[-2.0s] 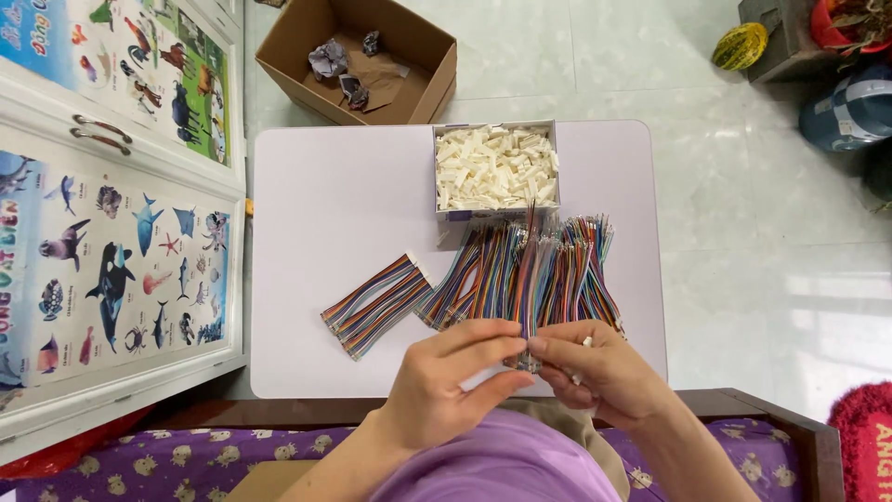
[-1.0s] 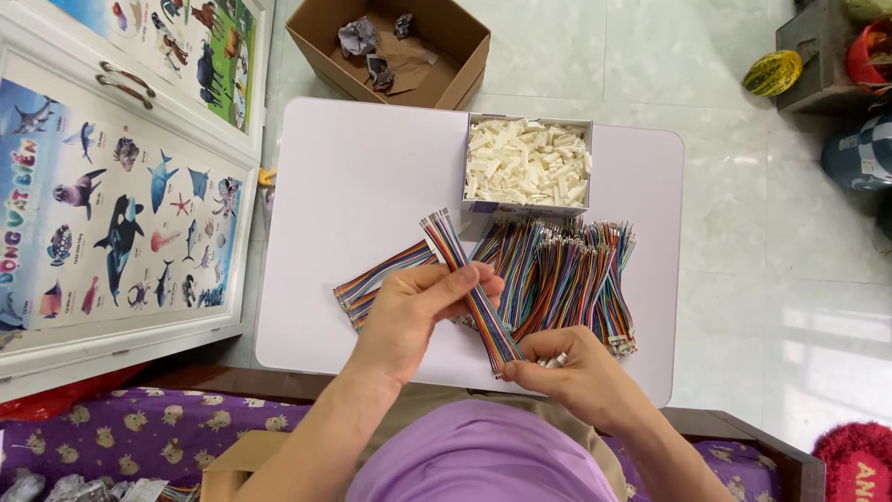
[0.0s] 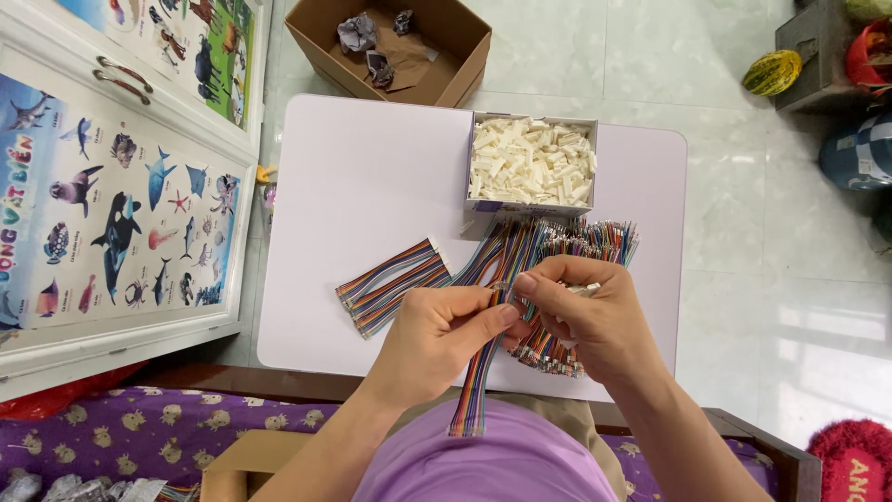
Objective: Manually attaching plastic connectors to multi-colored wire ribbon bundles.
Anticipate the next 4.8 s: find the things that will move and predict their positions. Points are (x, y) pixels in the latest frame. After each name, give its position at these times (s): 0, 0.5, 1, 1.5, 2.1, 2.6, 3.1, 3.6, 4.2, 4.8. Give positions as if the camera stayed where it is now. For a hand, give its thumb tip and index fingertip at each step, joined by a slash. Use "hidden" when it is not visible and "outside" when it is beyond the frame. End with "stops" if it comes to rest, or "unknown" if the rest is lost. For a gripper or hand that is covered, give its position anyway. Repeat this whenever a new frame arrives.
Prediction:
multi-colored wire ribbon: (481, 360) (481, 371) (474, 356) (472, 377) (451, 351) (479, 357) (460, 344) (434, 354) (427, 349) (429, 343)
handful of white plastic connectors: (583, 291) (571, 298) (572, 299) (567, 299) (539, 316) (525, 304) (528, 315) (530, 307) (555, 323) (555, 322)
white plastic connector: hidden hidden hidden hidden hidden hidden (494, 274) (486, 303) (508, 318) (503, 316)
left hand: (510, 313)/(519, 328) (504, 320)/(518, 326) (502, 311)/(513, 319) (507, 317)/(522, 324) (485, 319)/(495, 318) (508, 328)/(521, 322) (483, 301)/(500, 303) (485, 321)/(496, 323) (487, 329)/(485, 346) (488, 328)/(480, 343)
right hand: (527, 279)/(520, 295) (518, 284)/(498, 303) (518, 276)/(507, 298) (513, 285)/(488, 298) (541, 278)/(503, 269) (521, 268)/(506, 257) (513, 276)/(499, 265) (506, 306)/(493, 296) (523, 320)/(508, 315) (516, 315)/(503, 312)

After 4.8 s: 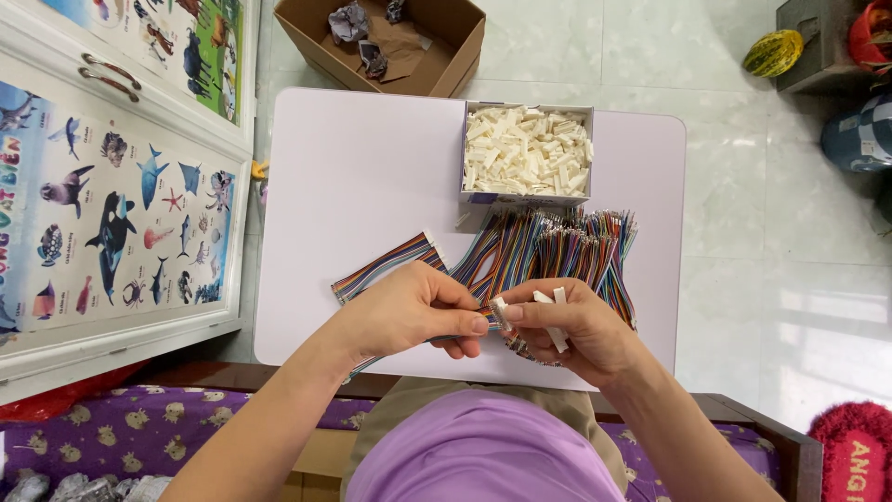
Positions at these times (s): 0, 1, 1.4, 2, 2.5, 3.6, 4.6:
multi-colored wire ribbon: (425, 339) (423, 347) (433, 342) (443, 340) (438, 318) (446, 312) (432, 317)
handful of white plastic connectors: (552, 315) (540, 309) (547, 304) (547, 311) (546, 300) (535, 299) (535, 307)
white plastic connector: (500, 310) (493, 311) (495, 305) (497, 311) (493, 297) (484, 299) (484, 304)
left hand: (484, 323)/(477, 338) (483, 323)/(481, 337) (483, 317)/(490, 329) (485, 319)/(491, 332) (474, 315)/(469, 339) (475, 312)/(474, 324) (466, 302)/(463, 314)
right hand: (513, 309)/(499, 306) (500, 313)/(497, 308) (505, 314)/(499, 308) (500, 320)/(496, 313) (502, 307)/(495, 303) (492, 310)/(487, 304) (494, 311)/(485, 307)

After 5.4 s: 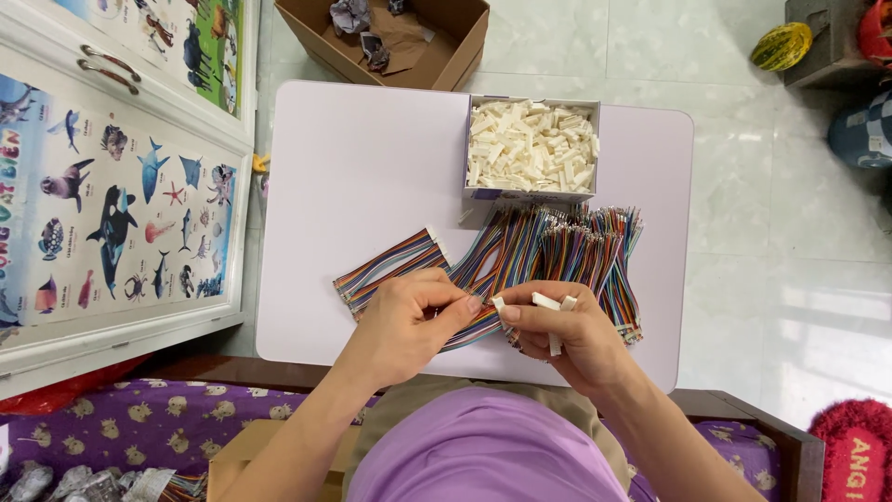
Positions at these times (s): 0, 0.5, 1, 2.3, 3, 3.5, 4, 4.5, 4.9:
multi-colored wire ribbon: (457, 332) (444, 325) (400, 290) (421, 294) (421, 294) (421, 294) hidden hidden hidden
multi-colored wire ribbon: hidden hidden hidden (604, 274) (559, 282) (530, 274) (513, 314) (508, 360) (508, 363)
handful of white plastic connectors: (553, 310) (545, 306) (634, 278) hidden hidden (583, 350) (598, 329) (616, 303) (614, 304)
left hand: (476, 304)/(472, 310) (473, 308)/(473, 311) (484, 311)/(472, 275) (574, 322)/(570, 320) (562, 328)/(578, 325) (546, 317)/(552, 322) (525, 257)/(537, 266) (546, 313)/(553, 320) (544, 319)/(548, 332)
right hand: (510, 311)/(499, 305) (499, 315)/(494, 310) (634, 236)/(606, 235) (618, 312)/(604, 344) (562, 346)/(548, 361) (535, 344)/(525, 357) (534, 379)/(523, 377) (557, 280)/(538, 297) (560, 282)/(541, 303)

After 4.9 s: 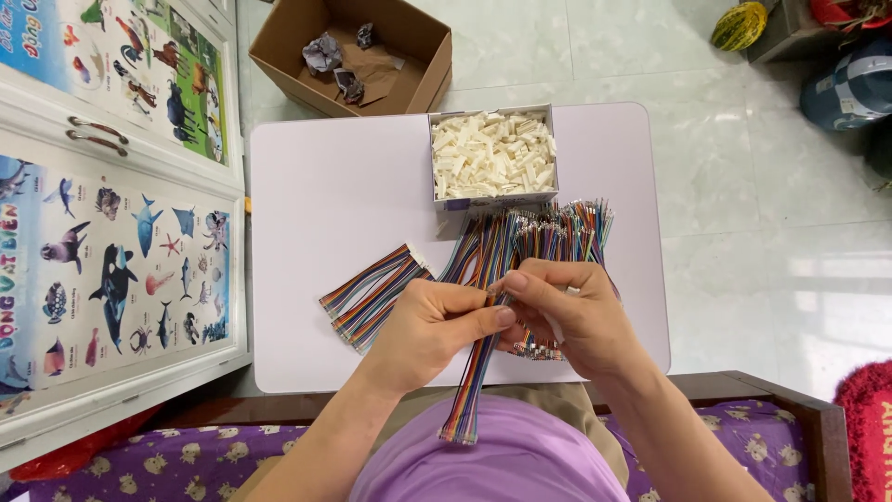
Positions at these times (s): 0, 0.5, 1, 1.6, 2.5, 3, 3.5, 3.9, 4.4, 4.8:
multi-colored wire ribbon: (475, 363) (474, 365) (473, 370) (468, 378) (435, 350) (445, 357) (441, 362) (421, 362) (418, 358) (414, 357)
handful of white plastic connectors: (570, 291) (566, 296) (565, 297) (554, 304) (532, 309) (532, 341) (538, 320) (548, 324) (543, 319) (542, 317)
left hand: (504, 315)/(511, 327) (502, 318)/(512, 321) (497, 314)/(510, 319) (502, 324)/(514, 327) (475, 304)/(488, 313) (485, 316)/(499, 320) (486, 324)/(498, 328) (478, 338)/(480, 351) stops
right hand: (516, 277)/(503, 300) (517, 278)/(500, 298) (513, 276)/(491, 295) (496, 291)/(479, 301) (530, 281)/(511, 279) (502, 294)/(485, 296) (508, 302)/(495, 302) (507, 320)/(494, 314) stops

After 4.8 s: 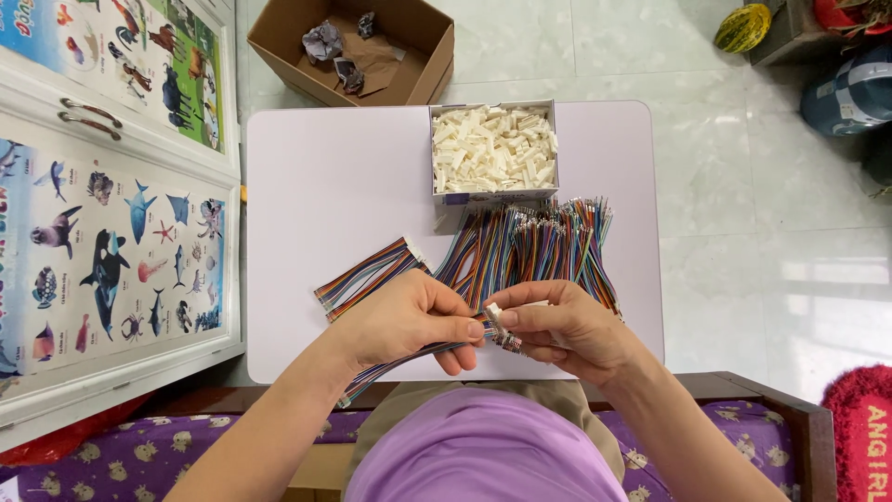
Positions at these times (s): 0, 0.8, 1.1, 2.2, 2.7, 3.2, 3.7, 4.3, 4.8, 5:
multi-colored wire ribbon: (415, 353) (414, 363) (419, 358) (450, 314) (450, 332) (445, 307) (375, 304) stops
multi-colored wire ribbon: hidden hidden hidden hidden hidden hidden hidden (560, 275) (472, 295) (477, 315)
handful of white plastic connectors: (544, 315) (528, 318) (535, 319) (527, 308) (531, 309) (539, 295) (649, 292) (590, 328) (539, 358) hidden
white plastic connector: (495, 314) (482, 317) (488, 317) (484, 302) (487, 310) (479, 298) (428, 265) stops
left hand: (479, 329)/(475, 346) (479, 332)/(478, 344) (476, 330)/(479, 347) (478, 317)/(469, 336) (468, 312)/(462, 323) (451, 292)/(449, 295) (588, 344)/(578, 319) (556, 337)/(545, 317) (478, 264)/(493, 272) (464, 251)/(484, 253)
right hand: (509, 316)/(494, 306) (493, 320)/(486, 315) (494, 323)/(490, 318) (493, 309)/(489, 306) (495, 317)/(491, 312) (509, 294)/(500, 295) (645, 236)/(616, 249) (572, 316)/(575, 344) (501, 366)/(496, 370) (504, 384)/(508, 401)

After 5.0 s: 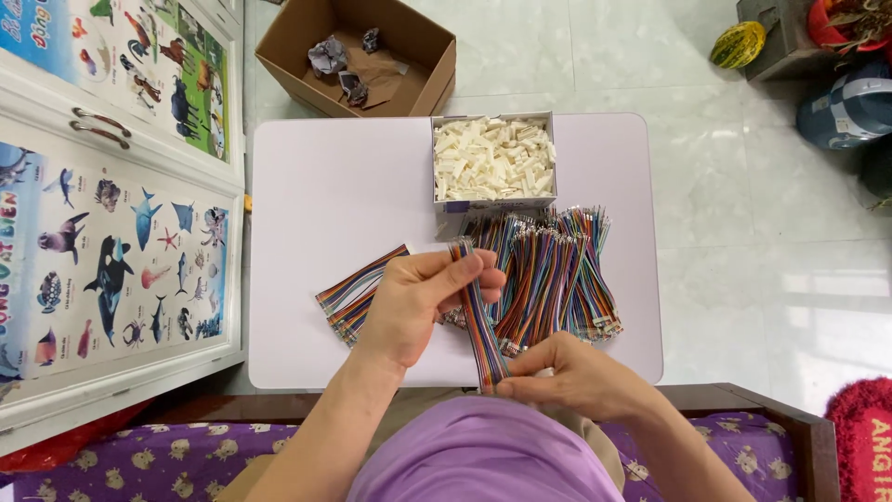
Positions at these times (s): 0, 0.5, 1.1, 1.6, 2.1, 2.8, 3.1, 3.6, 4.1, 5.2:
multi-colored wire ribbon: (477, 318) (473, 358) (475, 362) (463, 355) (448, 348) (449, 353) (443, 354) (432, 354) (419, 361) (418, 362)
handful of white plastic connectors: hidden hidden hidden (562, 292) (546, 319) (527, 328) (526, 336) (532, 332) (547, 323) (546, 313)
white plastic connector: hidden hidden hidden hidden hidden hidden (488, 296) (495, 298) (493, 319) (490, 313)
left hand: (464, 254)/(484, 256) (502, 311)/(515, 315) (506, 317)/(518, 324) (504, 300)/(519, 311) (484, 295)/(505, 301) (483, 311)/(497, 318) (479, 310)/(494, 316) (472, 307)/(485, 316) (474, 330)/(479, 347) (478, 331)/(483, 343)
right hand: (503, 387)/(507, 404) (527, 273)/(505, 299) (519, 276)/(519, 305) (515, 269)/(503, 285) (546, 283)/(483, 272) (508, 280)/(502, 282) (511, 284)/(486, 282) (501, 303)/(490, 298) (508, 319)/(494, 315) (504, 315)/(490, 314)

